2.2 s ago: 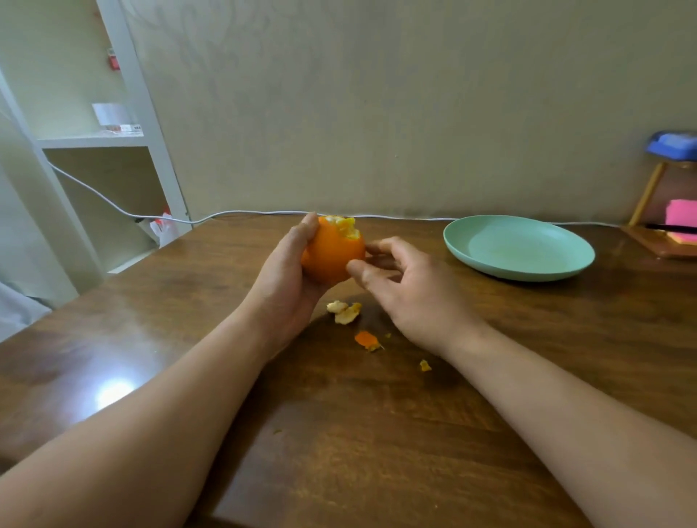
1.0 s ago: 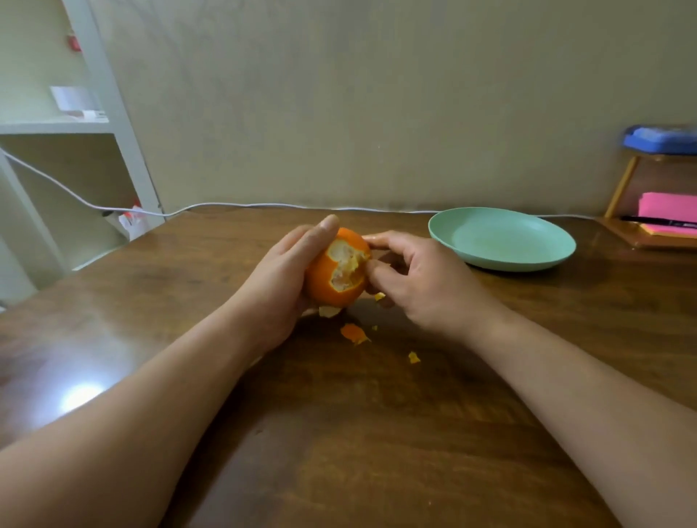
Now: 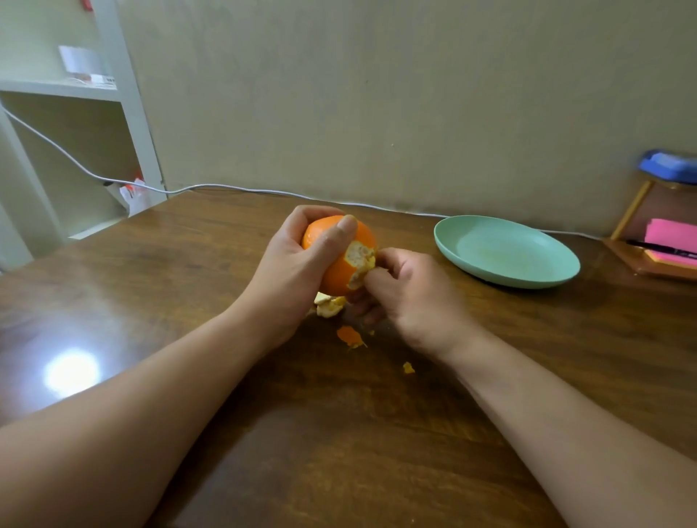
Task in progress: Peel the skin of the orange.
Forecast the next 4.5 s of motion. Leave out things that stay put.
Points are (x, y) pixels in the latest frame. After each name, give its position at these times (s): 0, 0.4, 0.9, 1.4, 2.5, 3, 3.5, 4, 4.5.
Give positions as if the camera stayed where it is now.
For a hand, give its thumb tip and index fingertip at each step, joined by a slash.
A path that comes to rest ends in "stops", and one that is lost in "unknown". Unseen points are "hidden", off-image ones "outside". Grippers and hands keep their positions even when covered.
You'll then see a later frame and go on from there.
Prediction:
orange: (340, 255) (333, 248) (343, 256) (342, 259) (341, 260) (337, 257) (338, 259) (338, 258) (297, 234)
left hand: (349, 222)/(343, 219) (327, 204)/(331, 224) (338, 209)/(351, 232) (337, 212)/(342, 232) (340, 211)/(347, 234) (349, 221)/(343, 225) (337, 213)/(342, 236) (331, 207)/(355, 244) (280, 194)/(332, 224)
right hand: (363, 270)/(353, 278) (360, 251)/(347, 262) (375, 243)/(365, 231) (367, 254)/(359, 250) (367, 261)/(365, 267) (364, 276)/(358, 271) (359, 268)/(364, 280) (366, 261)/(366, 280) (379, 254)/(359, 258)

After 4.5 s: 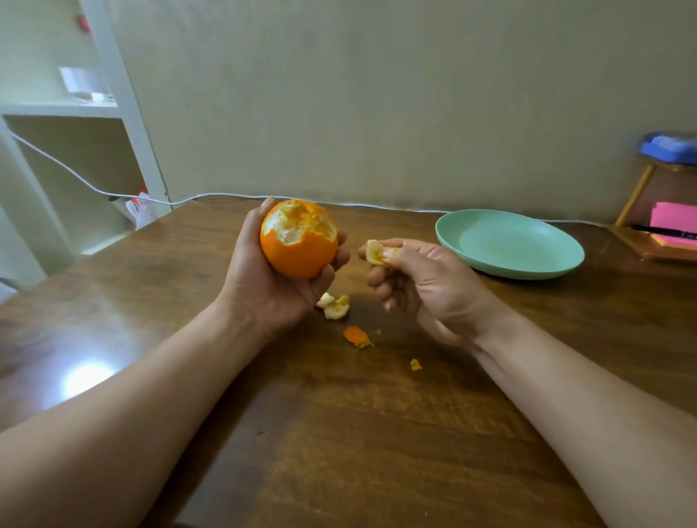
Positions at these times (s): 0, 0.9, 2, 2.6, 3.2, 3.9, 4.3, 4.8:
orange: (298, 238) (341, 248) (341, 251) (316, 236) (336, 244) (351, 253) (347, 256) (335, 244)
small piece of orange peel: (376, 253) (354, 293) stops
left hand: (280, 200)/(332, 226) (328, 226)/(350, 228) (342, 229)/(350, 217) (297, 202)/(333, 216) (325, 217)/(343, 225) (341, 220)/(349, 230) (347, 226)/(350, 229) (315, 205)/(352, 236)
right hand: (380, 253)/(361, 259) (379, 253)/(373, 240) (366, 253)/(368, 258) (389, 265)/(371, 275) (365, 253)/(362, 256) (367, 263)/(371, 250) (368, 271)/(370, 260) (375, 259)/(367, 253)

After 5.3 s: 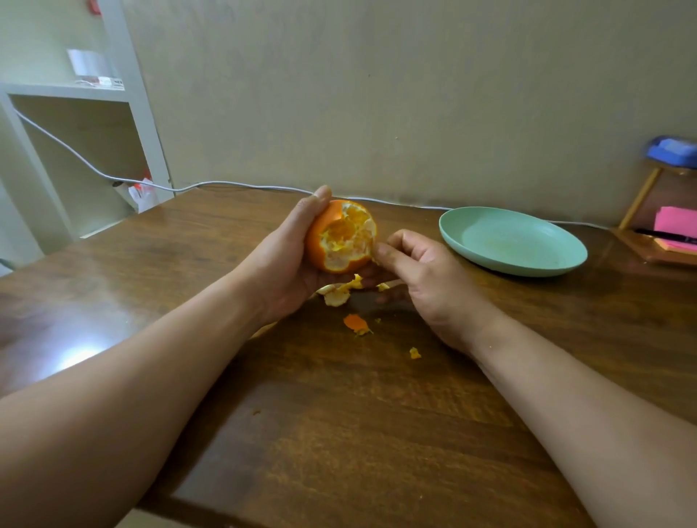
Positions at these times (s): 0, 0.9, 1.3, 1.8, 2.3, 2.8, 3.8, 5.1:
orange: (341, 236) (336, 234) (343, 240) (351, 246) (343, 242) (322, 229) (338, 257) (338, 264)
left hand: (328, 193)/(358, 226) (319, 209)/(353, 221) (334, 194)/(366, 230) (345, 200)/(369, 239) (333, 194)/(363, 239) (302, 200)/(344, 227) (342, 200)/(361, 244) (348, 205)/(375, 259)
right hand: (378, 245)/(372, 263) (377, 240)/(372, 232) (380, 239)/(371, 230) (369, 242)/(369, 240) (375, 249)/(369, 245) (371, 268)/(354, 268) (376, 246)/(368, 228) (379, 248)/(364, 250)

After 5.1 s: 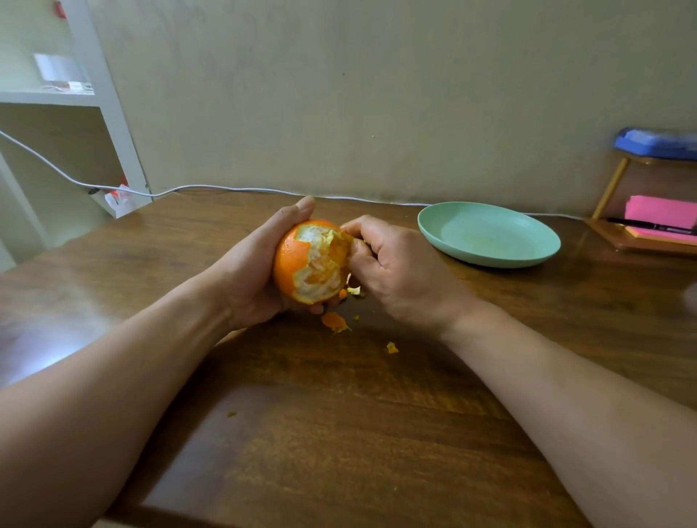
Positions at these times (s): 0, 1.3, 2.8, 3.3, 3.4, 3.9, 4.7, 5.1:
orange: (313, 262) (316, 254) (300, 228) (307, 255) (311, 261) (314, 266) (318, 274) (319, 272)
large piece of orange peel: hidden (361, 238) (348, 285) stops
left hand: (319, 202)/(349, 256) (301, 190)/(352, 238) (287, 194)/(337, 217) (298, 180)/(346, 250) (306, 185)/(351, 258) (321, 201)/(350, 267) (326, 215)/(346, 261) (326, 217)/(335, 250)
right hand: (354, 245)/(339, 247) (369, 236)/(354, 239) (366, 228)/(352, 208) (344, 248)/(339, 237) (345, 250)/(343, 245) (355, 257)/(346, 242) (359, 267)/(339, 248) (349, 263)/(351, 271)

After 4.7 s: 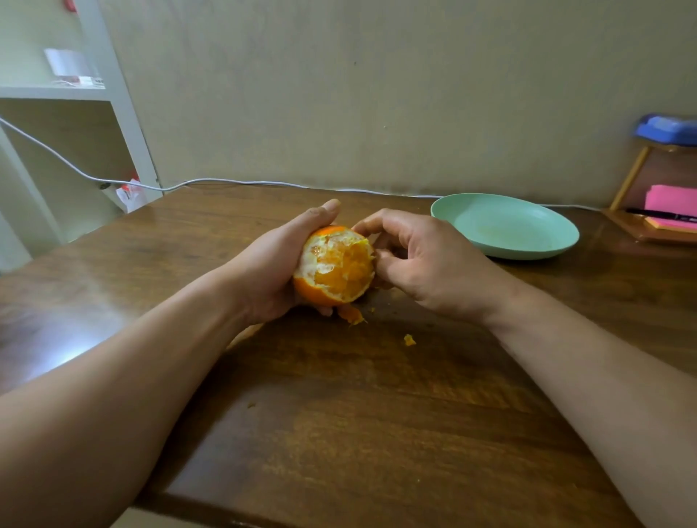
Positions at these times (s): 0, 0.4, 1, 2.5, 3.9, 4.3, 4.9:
orange: (334, 266) (335, 264) (326, 244) (339, 234) (337, 249) (330, 244) (299, 220)
left hand: (342, 206)/(361, 253) (342, 208)/(351, 242) (319, 185)/(353, 235) (326, 187)/(359, 224) (325, 196)/(357, 235) (315, 192)/(349, 241) (283, 184)/(341, 214)
right hand: (375, 259)/(355, 240) (365, 255)/(367, 263) (378, 229)/(369, 234) (378, 224)/(366, 223) (366, 244)/(361, 242) (360, 238)/(358, 243) (384, 218)/(374, 217)

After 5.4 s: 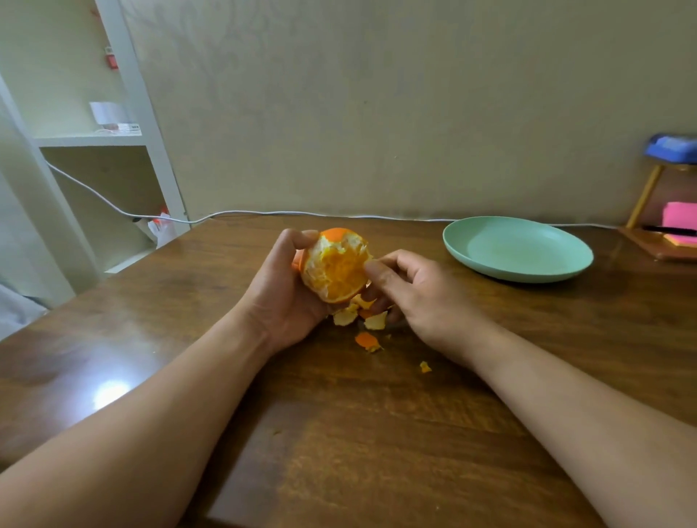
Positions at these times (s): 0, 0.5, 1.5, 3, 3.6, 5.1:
orange: (335, 265) (341, 271) (338, 269) (343, 279) (335, 273) (321, 280)
left hand: (321, 237)/(352, 248) (330, 237)/(355, 240) (325, 232)/(356, 247) (345, 238)/(350, 245) (327, 231)/(357, 253) (307, 245)/(337, 253)
right hand: (370, 260)/(364, 273) (371, 269)/(364, 280) (374, 277)/(365, 282) (373, 265)/(369, 270) (381, 259)/(365, 263) (365, 271)/(355, 270)

